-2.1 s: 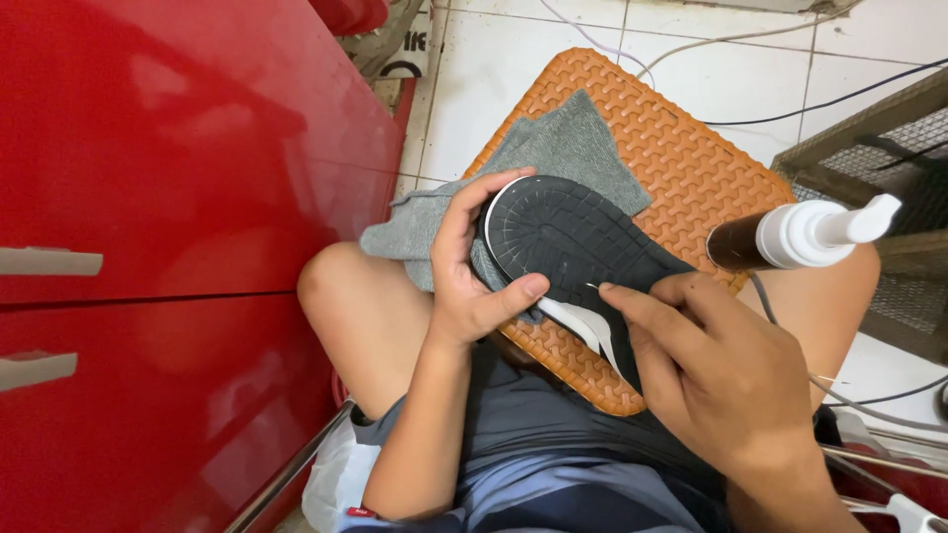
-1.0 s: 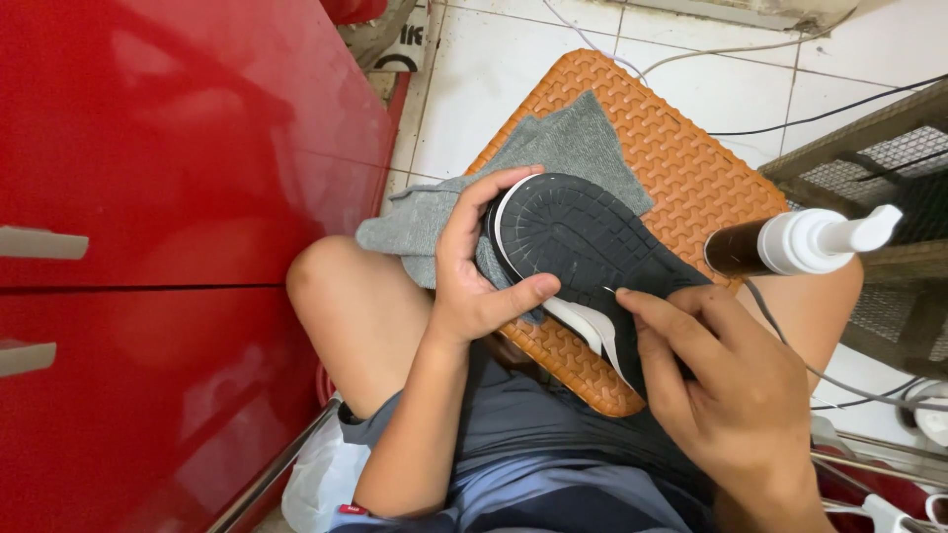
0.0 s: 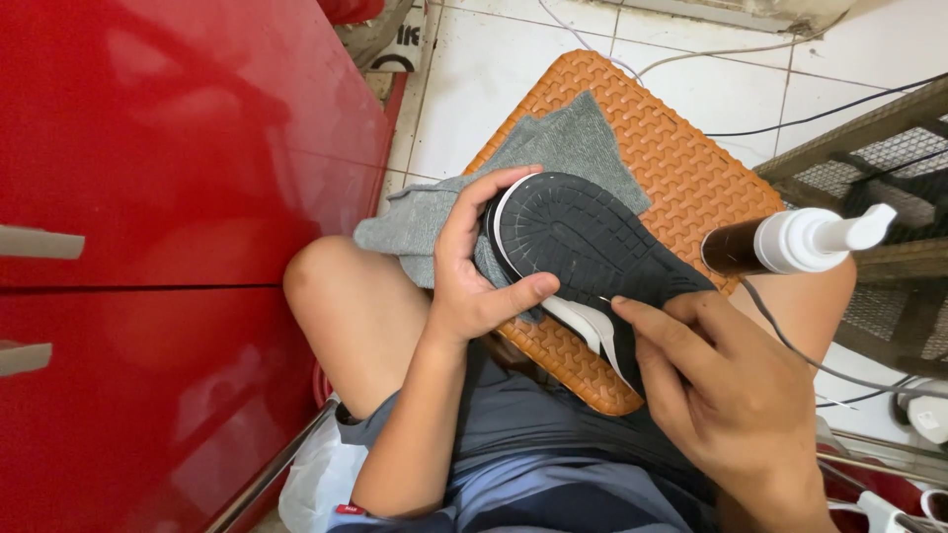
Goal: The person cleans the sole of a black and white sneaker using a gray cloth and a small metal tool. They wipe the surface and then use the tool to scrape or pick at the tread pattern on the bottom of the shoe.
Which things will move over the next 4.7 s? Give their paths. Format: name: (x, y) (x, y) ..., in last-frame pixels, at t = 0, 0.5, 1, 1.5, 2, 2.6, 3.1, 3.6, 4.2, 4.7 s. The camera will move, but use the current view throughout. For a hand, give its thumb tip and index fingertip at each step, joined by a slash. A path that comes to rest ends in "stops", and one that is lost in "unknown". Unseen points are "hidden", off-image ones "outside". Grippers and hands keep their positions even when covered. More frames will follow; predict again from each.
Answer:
black and white sneaker: (607, 266) (609, 267) (610, 267) (610, 267) (615, 271) (616, 287) (615, 303) (615, 306) (613, 314) (620, 314)
small metal pick tool: (673, 326) (674, 324) (678, 324) (676, 330) (672, 332) (674, 350) (667, 363) (674, 374) (663, 383) (669, 377)
left hand: (555, 277)/(526, 176) (555, 277)/(524, 176) (554, 277)/(523, 173) (554, 277)/(523, 174) (555, 277)/(523, 176) (550, 285)/(523, 186) (548, 291)/(523, 194) (553, 292)/(522, 198) (548, 304)/(522, 207) (554, 304)/(525, 207)
right hand: (657, 325)/(622, 297) (645, 324)/(622, 296) (652, 323)/(626, 302) (649, 323)/(622, 300) (643, 327)/(615, 307) (638, 341)/(614, 317) (633, 351)/(606, 327) (641, 348)/(618, 328) (634, 363)/(603, 340) (640, 351)/(614, 329)

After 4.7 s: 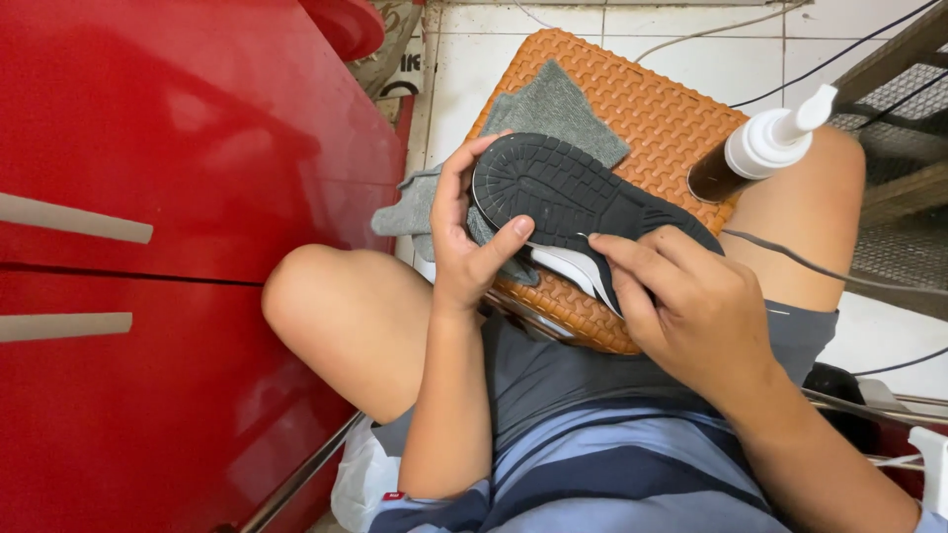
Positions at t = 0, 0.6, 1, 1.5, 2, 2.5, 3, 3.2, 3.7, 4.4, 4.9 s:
small metal pick tool: (653, 272) (650, 285) (650, 275) (634, 276) (650, 268) stops
left hand: (530, 216)/(493, 142) (527, 226)/(493, 148) (524, 222)/(492, 143) (550, 241)/(550, 221) (515, 226)/(538, 237) (518, 218)/(535, 226) (536, 219)/(536, 215) stops
right hand: (624, 256)/(595, 239) (617, 269)/(591, 265) (621, 259)/(598, 248) (595, 255)/(577, 242) (623, 259)/(605, 239) (625, 265)/(606, 251) (619, 269)/(603, 254) (617, 269)/(600, 252) stops

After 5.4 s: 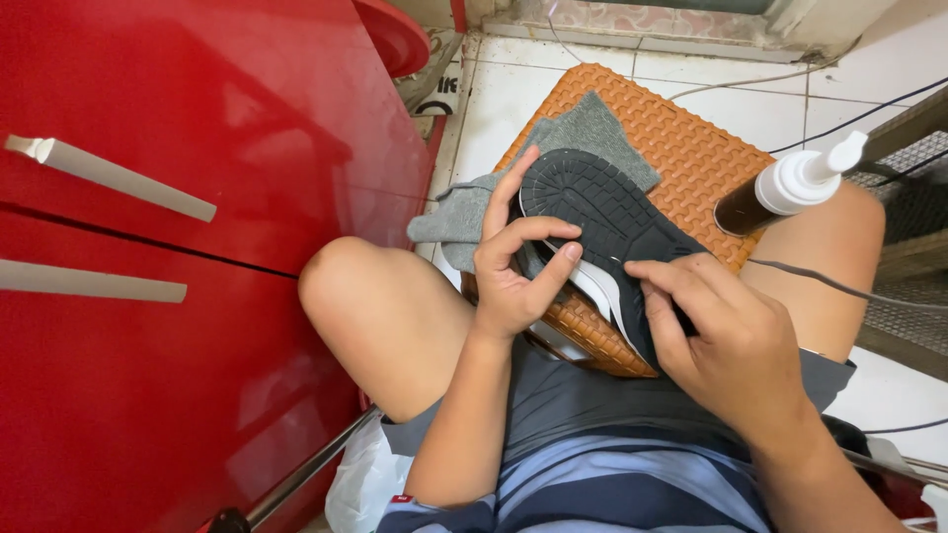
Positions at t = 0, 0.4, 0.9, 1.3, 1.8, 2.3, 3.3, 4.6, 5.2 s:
left hand: (575, 240)/(575, 234) (575, 239)/(576, 233) (576, 239)/(576, 233) (574, 239)/(574, 233) (576, 239)/(576, 233) (576, 240)/(576, 235) (566, 245)/(578, 254) (574, 251)/(583, 240) (584, 262)/(582, 242)

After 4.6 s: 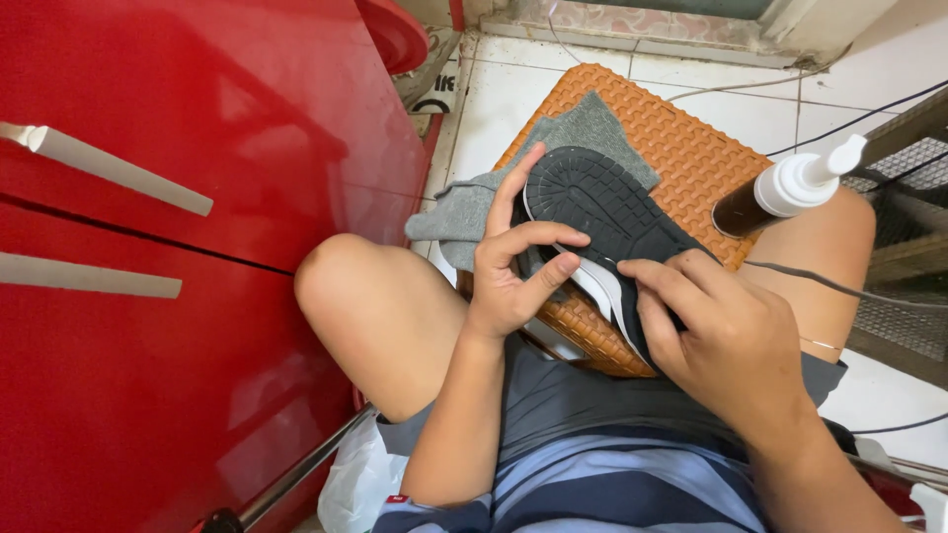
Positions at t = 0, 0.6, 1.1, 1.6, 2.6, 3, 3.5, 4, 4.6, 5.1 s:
black and white sneaker: (622, 235) (620, 236) (622, 239) (623, 243) (623, 247) (615, 249) (618, 247) (621, 239) (612, 280) (611, 293)
small metal pick tool: (677, 287) (682, 291) (655, 294) (674, 295) (667, 299) (660, 299) (657, 296) (651, 291) (625, 334) (646, 332)
left hand: (576, 252)/(584, 240) (586, 263)/(583, 243) (587, 257)/(587, 255) (575, 254)/(577, 262) (450, 204)/(491, 224) (452, 193)/(493, 221) (503, 191)/(502, 171) (570, 135)/(598, 131) (490, 201)/(561, 215) (510, 221)/(554, 233)
right hand: (658, 279)/(628, 265) (652, 280)/(635, 270) (624, 284)/(604, 272) (643, 280)/(624, 265) (639, 280)/(620, 269) (633, 280)/(612, 272) (630, 286)/(613, 270) (629, 284)/(613, 268) (601, 329)/(582, 313) (629, 328)/(615, 306)

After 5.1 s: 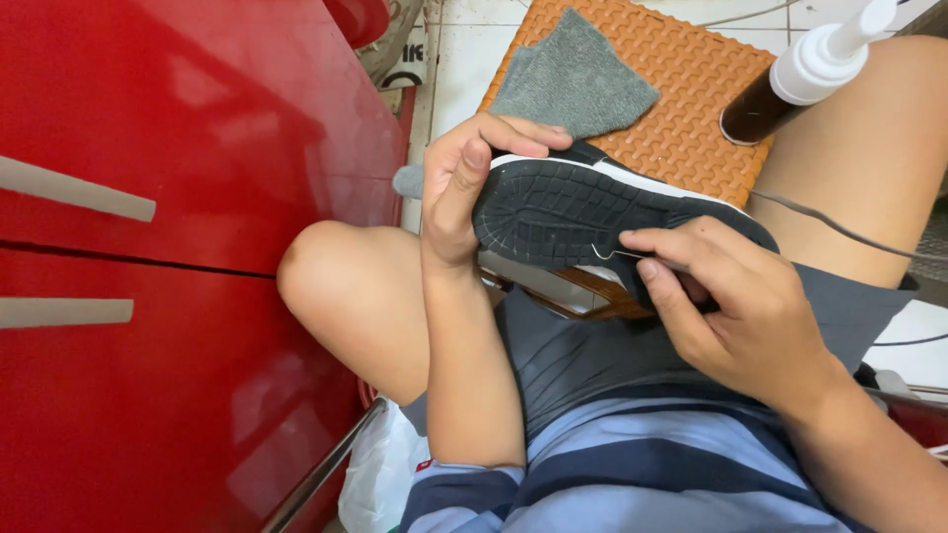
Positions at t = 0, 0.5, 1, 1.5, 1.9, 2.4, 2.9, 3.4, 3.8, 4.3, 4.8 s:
small metal pick tool: (670, 265) (675, 253) (670, 257) (669, 254) (672, 254) (667, 250) stops
left hand: (481, 141)/(540, 158) (492, 152)/(539, 162) stops
right hand: (648, 263)/(627, 240) (651, 243)/(625, 228) (648, 246)/(617, 230) (643, 241)/(613, 228) (647, 240)/(618, 226) (635, 238)/(609, 222) (642, 238)/(613, 224) (644, 232)/(616, 221) stops

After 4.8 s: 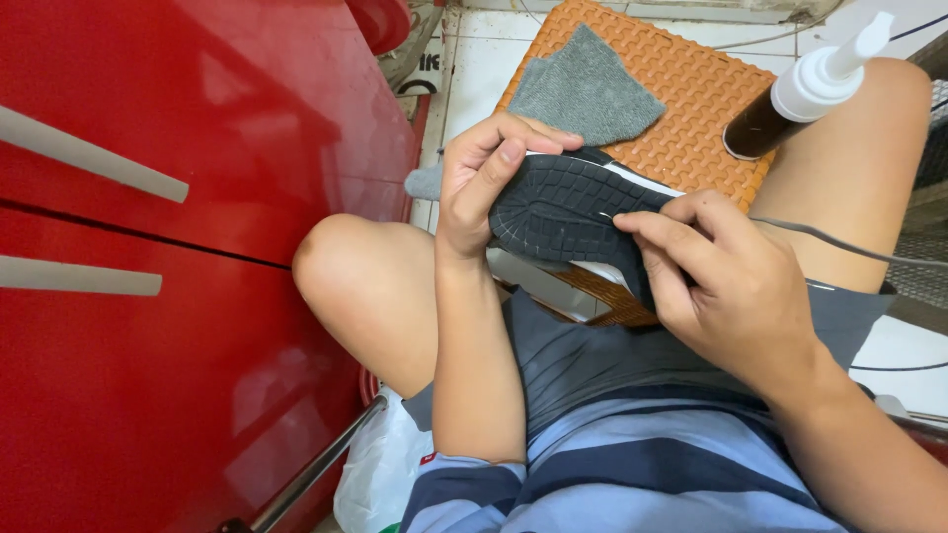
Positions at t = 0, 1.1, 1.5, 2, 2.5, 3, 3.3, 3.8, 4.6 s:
small metal pick tool: (681, 241) (655, 253) stops
right hand: (652, 228)/(624, 218) (625, 244)/(594, 229) stops

